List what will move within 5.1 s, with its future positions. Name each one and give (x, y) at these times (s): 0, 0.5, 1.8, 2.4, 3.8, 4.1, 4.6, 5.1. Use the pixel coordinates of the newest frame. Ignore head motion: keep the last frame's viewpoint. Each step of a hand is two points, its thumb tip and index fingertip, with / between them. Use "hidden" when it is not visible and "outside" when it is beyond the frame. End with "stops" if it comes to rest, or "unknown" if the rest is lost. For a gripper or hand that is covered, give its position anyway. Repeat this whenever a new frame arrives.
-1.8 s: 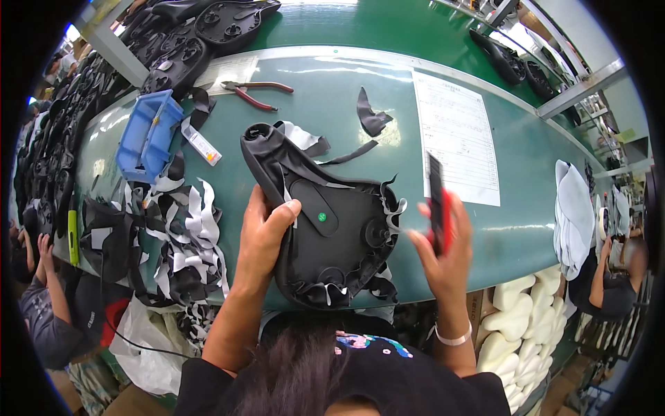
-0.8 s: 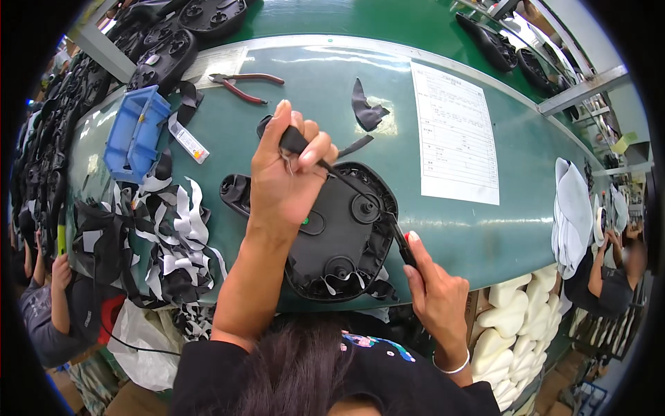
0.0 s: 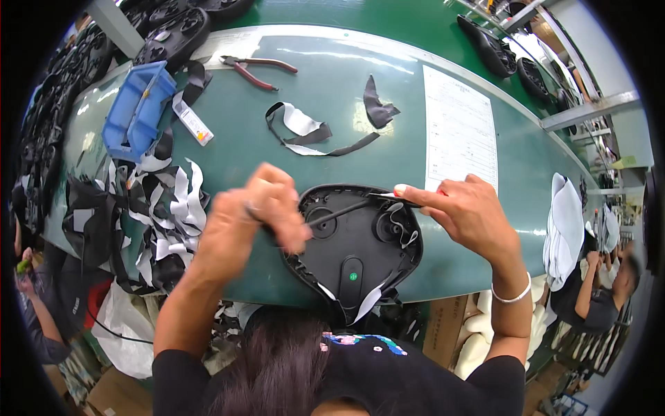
red utility knife: (416, 196) (431, 244) (473, 59) (412, 168) (461, 184) (438, 218) (397, 240) (413, 227)
black bicycle saddle: (351, 250) (353, 261) outside stops
black bicycle saddle: hidden hidden (457, 30) (360, 105) (323, 229) (322, 237) (322, 234) (332, 216)
black and white trim strip: (317, 220) (389, 211) (344, 184) (331, 155) hidden hidden hidden hidden
black and white trim strip: hidden hidden hidden hidden (411, 201) (350, 216) (290, 177) (285, 161)
left hand: (220, 175)/(277, 224) (390, 213)/(379, 202) (368, 156)/(356, 140) (342, 96)/(346, 91) (293, 222)/(276, 179) (366, 198)/(354, 202) (308, 156)/(309, 168) (291, 107)/(324, 134)
right hand: (434, 212)/(409, 188) (442, 266)/(435, 232) (466, 52)/(467, 54) (402, 169)/(403, 153) (439, 198)/(457, 165) (422, 237)/(439, 193) (405, 269)/(409, 234) (429, 249)/(420, 218)

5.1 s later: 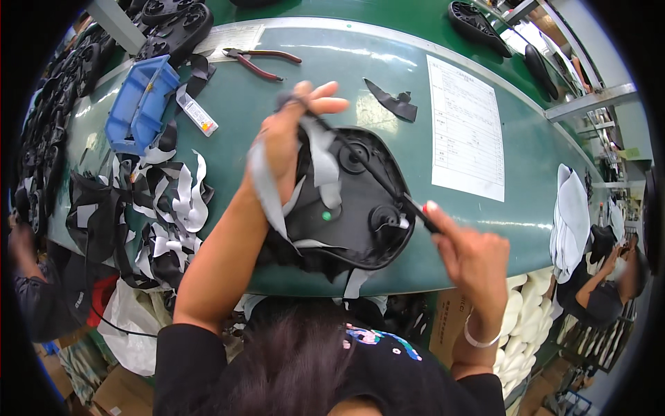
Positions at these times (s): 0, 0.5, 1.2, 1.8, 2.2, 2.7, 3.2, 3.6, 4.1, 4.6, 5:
red utility knife: (424, 216) (436, 237) (420, 217) (432, 165) (482, 132) (428, 17) (450, 45) (453, 197) (419, 226) (400, 172) (415, 184)
black bicycle saddle: (341, 206) (366, 245) (356, 195) (339, 201) (348, 150) outside stops
black bicycle saddle: (478, 28) (478, 28) (478, 28) (478, 28) (478, 28) outside outside (426, 141) (403, 176) (344, 224) (366, 241)
black and white trim strip: (296, 146) (145, 262) (282, 170) (259, 193) (278, 146) (300, 101) (280, 124) stops
left hand: (303, 93)/(336, 121) (65, 185)/(69, 193) (346, 203)/(326, 151) (324, 232)/(313, 200) (303, 146)/(316, 135) (340, 87)/(348, 107) (317, 61)/(349, 72) (378, 110)/(372, 109) (361, 127)/(357, 123) (301, 178)/(285, 152) (379, 190)/(370, 170)
right hand: (440, 239)/(431, 206) (445, 258)/(435, 225) (417, 237)/(430, 204) (432, 181)/(452, 147) (477, 138)/(481, 139) (415, 14)/(420, 14) (436, 45)/(436, 47) (443, 210)/(454, 182) (417, 252)/(430, 217) (404, 196)/(424, 148) (411, 216)/(424, 170)

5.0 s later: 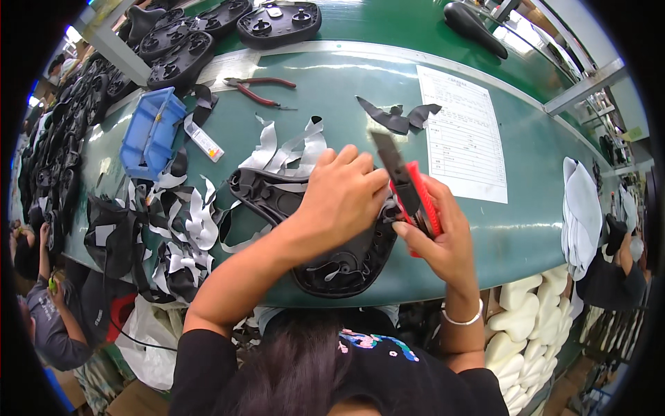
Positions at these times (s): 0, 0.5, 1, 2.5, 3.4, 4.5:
red utility knife: (409, 192) (450, 206) (418, 215) (440, 248) (510, 237) (432, 66)
black bicycle saddle: (327, 239) (344, 224) (354, 228) (356, 252) (358, 105) outside
black bicycle saddle: (474, 29) (474, 29) (474, 29) (474, 29) (474, 29) outside
black and white trim strip: (393, 211) (418, 221) (391, 194) (355, 195) hidden (369, 153)
left hand: (376, 201)/(366, 183) (398, 200)/(388, 194) (390, 195)/(374, 204) (347, 206)/(337, 184) (313, 101)/(318, 117) (385, 119)/(371, 97)
right hand: (408, 224)/(417, 178) (450, 220)/(460, 187) (429, 237)/(415, 202) (453, 270)/(444, 235) (494, 235)/(500, 221) (415, 68)/(416, 62)

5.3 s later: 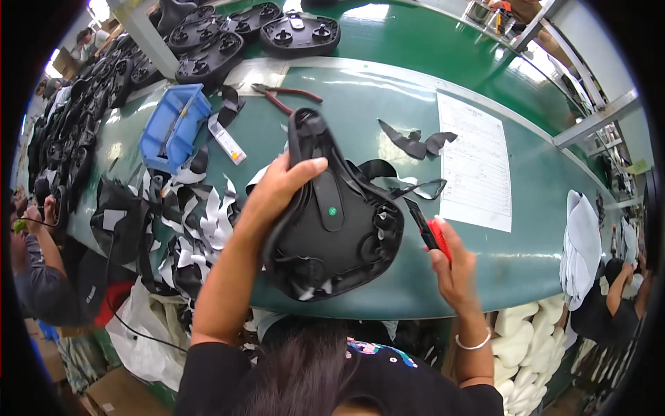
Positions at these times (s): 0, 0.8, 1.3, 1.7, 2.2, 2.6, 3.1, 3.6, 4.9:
red utility knife: (430, 233) (437, 266) (415, 206) (413, 235) (412, 228) (419, 294) (453, 221) (425, 243) (425, 310)
black bicycle saddle: (332, 216) (320, 245) (326, 256) (346, 246) (341, 235) (339, 252) (347, 237) (354, 226) (373, 269)
short black trim scrap: hidden (389, 234) (396, 228) (367, 189) (265, 126) (265, 126) (265, 126) (265, 126) hidden
black and white trim strip: hidden hidden hidden hidden hidden hidden (417, 238) (398, 206) (352, 208)
left hand: (322, 162)/(325, 163) (296, 191)/(296, 188) (374, 222)/(374, 200) (387, 191)/(369, 207) (349, 170)/(335, 165) (339, 205)/(324, 209) (355, 199)/(344, 188) (386, 194)/(387, 193) (262, 108)/(277, 135)
right hand: (428, 249)/(432, 220) (410, 280)/(430, 244) (407, 236)/(424, 189) (420, 260)/(417, 226) (426, 255)/(419, 222) (421, 302)/(431, 267) (428, 247)/(440, 211) (433, 267)/(433, 235) (412, 332)/(424, 304)

